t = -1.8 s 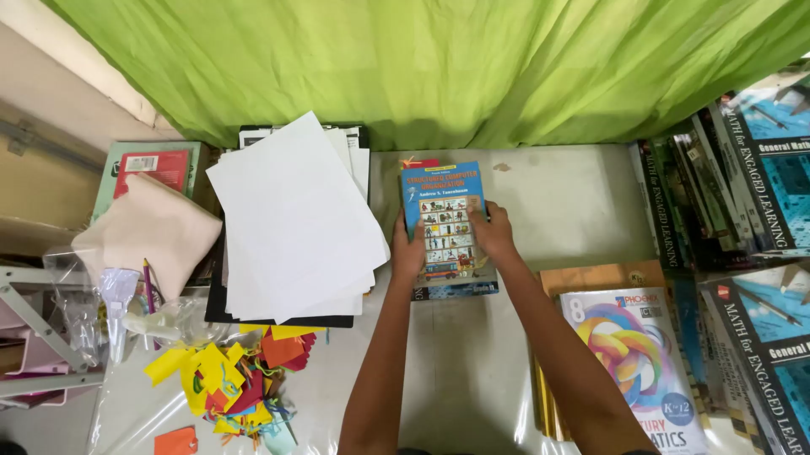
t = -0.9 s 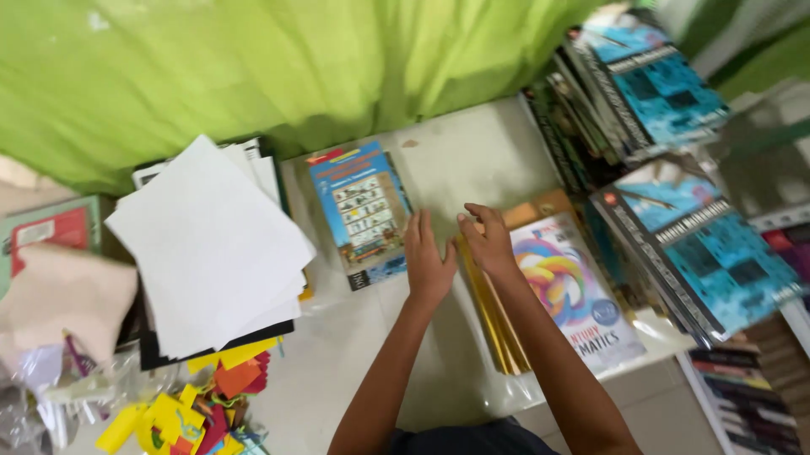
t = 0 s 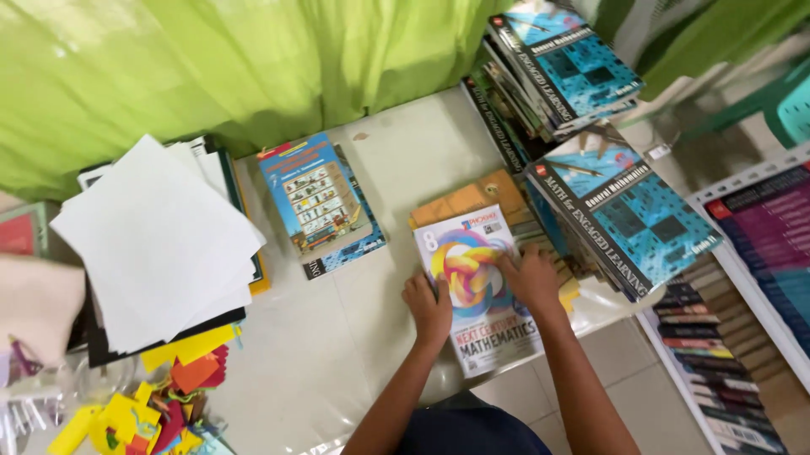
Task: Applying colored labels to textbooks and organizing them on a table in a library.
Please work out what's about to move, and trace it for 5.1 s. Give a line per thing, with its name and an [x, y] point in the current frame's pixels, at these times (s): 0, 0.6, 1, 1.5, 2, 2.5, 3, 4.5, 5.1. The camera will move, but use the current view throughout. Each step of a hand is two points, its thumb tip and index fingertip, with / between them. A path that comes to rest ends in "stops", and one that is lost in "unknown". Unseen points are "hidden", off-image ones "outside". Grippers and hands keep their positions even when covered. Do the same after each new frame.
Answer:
white Next Century Mathematics textbook: [477, 289] [391, 328] [368, 350] [356, 356] [356, 356] [356, 356] [356, 356] [356, 356] [362, 352]
yellow paper tag: [204, 343] [204, 343] [204, 343] [204, 343] [184, 354] [217, 378] [210, 405] [243, 426] [387, 322]
left hand: [443, 280]/[428, 275] [351, 329]/[335, 308] [337, 357]/[299, 344] [274, 384]/[234, 372] [233, 379]/[194, 366] [257, 377]/[232, 351] [245, 393]/[241, 371] [270, 358]/[268, 351] [408, 327]/[362, 285]
right hand: [498, 258]/[524, 249] [399, 286]/[418, 269] [379, 322]/[384, 291] [294, 365]/[281, 338] [228, 338]/[208, 324] [259, 371]/[234, 353] [249, 376]/[245, 372] [289, 365]/[283, 348] [415, 290]/[406, 287]

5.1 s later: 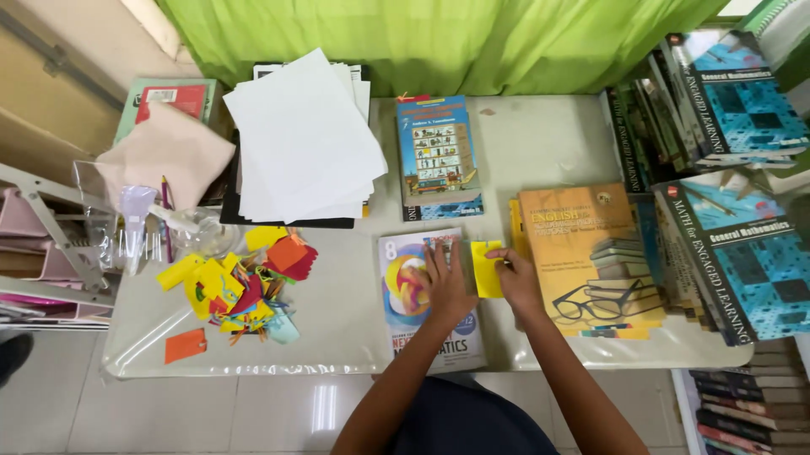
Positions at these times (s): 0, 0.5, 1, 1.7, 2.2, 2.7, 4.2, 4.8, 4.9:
white Next Century Mathematics textbook: [429, 301] [429, 302] [411, 303] [411, 302] [433, 297] [444, 295] [448, 155] [442, 146] [442, 148]
yellow paper tag: [487, 269] [491, 259] [417, 252] [399, 254] [407, 87] stops
left hand: [480, 294]/[453, 240] [451, 276]/[439, 243] [342, 287]/[341, 254] [347, 293]/[343, 271] [406, 300]/[376, 280] [423, 302]/[391, 260] [407, 157]/[400, 151] [404, 147]/[389, 129] [407, 156]/[399, 125]
right hand: [497, 263]/[489, 258] [493, 256]/[494, 239] [421, 256]/[418, 231] [399, 258]/[393, 230] [470, 224]/[458, 235] [457, 256]/[478, 256] [466, 121]/[468, 122] [459, 117]/[484, 91] [456, 123]/[458, 104]

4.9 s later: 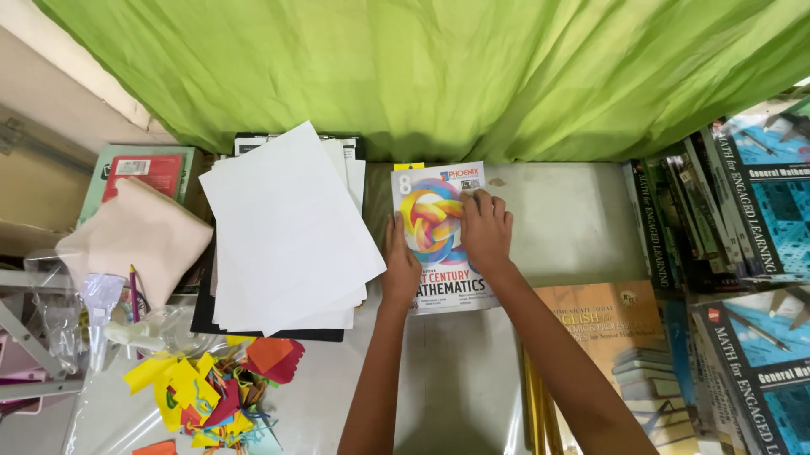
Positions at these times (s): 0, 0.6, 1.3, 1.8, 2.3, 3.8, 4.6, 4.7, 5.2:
orange English textbook with eyeglasses cover: [620, 364] [603, 366] [572, 375] [509, 407] [411, 421] [395, 439] [402, 436] [390, 447] outside
orange paper tag: [267, 353] [267, 353] [267, 353] [267, 353] [267, 353] [306, 375] [490, 377] [481, 369] [383, 366]
dark red scalloped paper tag: [286, 361] [286, 361] [286, 361] [286, 361] [286, 361] [309, 372] [298, 379] stops
left hand: [406, 249]/[398, 214] [553, 355]/[539, 315] [544, 393]/[518, 354] [467, 434]/[455, 382] [359, 439]/[345, 403] [310, 385]/[293, 379] [459, 423]/[424, 358] [442, 426]/[411, 364] [316, 442]/[309, 428]
right hand: [462, 215]/[464, 194] [604, 342]/[640, 330] [615, 383]/[650, 387] [567, 365]/[558, 358] [446, 388]/[450, 372] [325, 368]/[327, 364] [503, 361]/[517, 347] [496, 352]/[505, 339] [397, 358]/[396, 338]

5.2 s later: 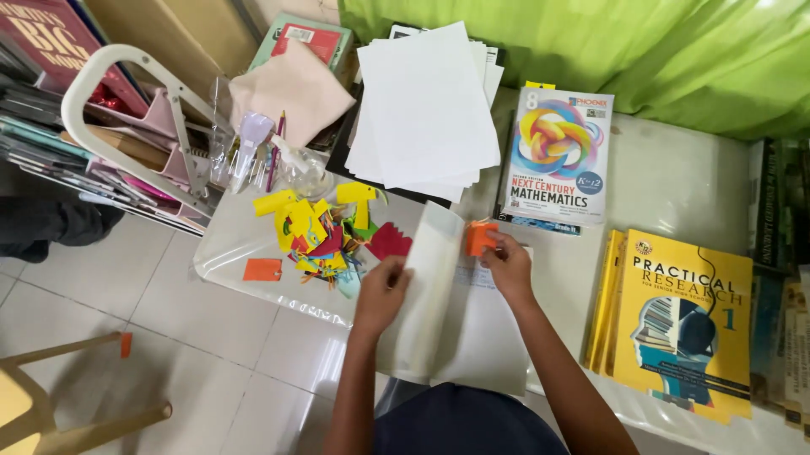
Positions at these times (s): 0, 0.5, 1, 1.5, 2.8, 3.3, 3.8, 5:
orange English textbook with eyeglasses cover: [449, 307] [424, 304] [452, 310] [474, 310] [473, 316] [481, 312] [481, 324] outside
orange paper tag: [481, 239] [439, 245] [435, 229] [452, 232] stops
left hand: [414, 275]/[408, 267] [342, 272]/[338, 263] [420, 275]/[441, 274] [442, 302]/[417, 259] [445, 316]/[424, 272] [449, 316]/[437, 265] [448, 345]/[423, 284] outside
right hand: [485, 249]/[487, 234] [444, 256]/[446, 237] [499, 248]/[485, 243] [525, 235]/[521, 232] [504, 270]/[531, 258] [505, 272]/[529, 255] [524, 286]/[515, 281] outside

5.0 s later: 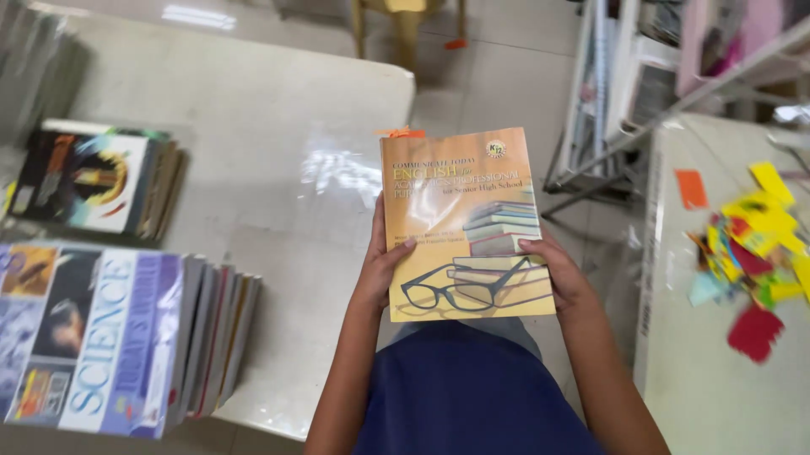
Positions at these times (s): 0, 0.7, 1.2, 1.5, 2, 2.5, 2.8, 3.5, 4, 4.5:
orange English textbook with eyeglasses cover: [466, 225] [287, 156] [179, 121] [79, 129] [71, 159] [77, 164] [71, 164] [84, 169] stops
left hand: [413, 242]/[384, 192] [276, 206]/[230, 201] [204, 195]/[193, 190] [137, 224]/[128, 209] [116, 214]/[103, 228] [115, 214]/[106, 232] [109, 214]/[106, 236] [108, 130]/[68, 157] [241, 124]/[200, 126] [480, 105]/[451, 81]
right hand: [523, 242]/[511, 214] [354, 139]/[335, 136] [234, 91]/[221, 90] [129, 97]/[116, 93] [117, 128]/[111, 121] [128, 137]/[118, 122] [128, 136]/[123, 112] [183, 156]/[177, 197] [255, 99]/[233, 124] [497, 73]/[473, 72]

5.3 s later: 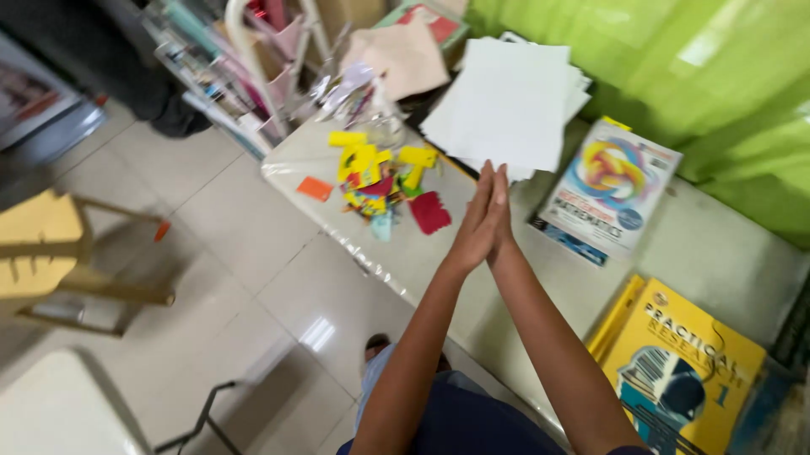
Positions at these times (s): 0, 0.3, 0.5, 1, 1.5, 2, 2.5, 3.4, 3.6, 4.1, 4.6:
white Next Century Mathematics textbook: [610, 187] [610, 187] [610, 187] [612, 189] [610, 196] [603, 220] [586, 228] [389, 234] [303, 265] [143, 394] outside
left hand: [498, 194]/[483, 165] [584, 180]/[588, 191] [616, 168]/[618, 185] [590, 205]/[596, 168] [590, 208]/[575, 181] [570, 227]/[563, 199] [554, 240]/[542, 212] [367, 276]/[346, 251] [286, 312]/[263, 294] [137, 454]/[113, 449] outside
right hand: [505, 175]/[490, 165] [577, 173]/[592, 156] [620, 168]/[641, 157] [598, 209]/[643, 197] [600, 210]/[660, 213] [582, 238]/[649, 238] [616, 250]/[606, 247] [419, 237]/[418, 215] [331, 262]/[327, 242] [159, 373]/[159, 357] outside

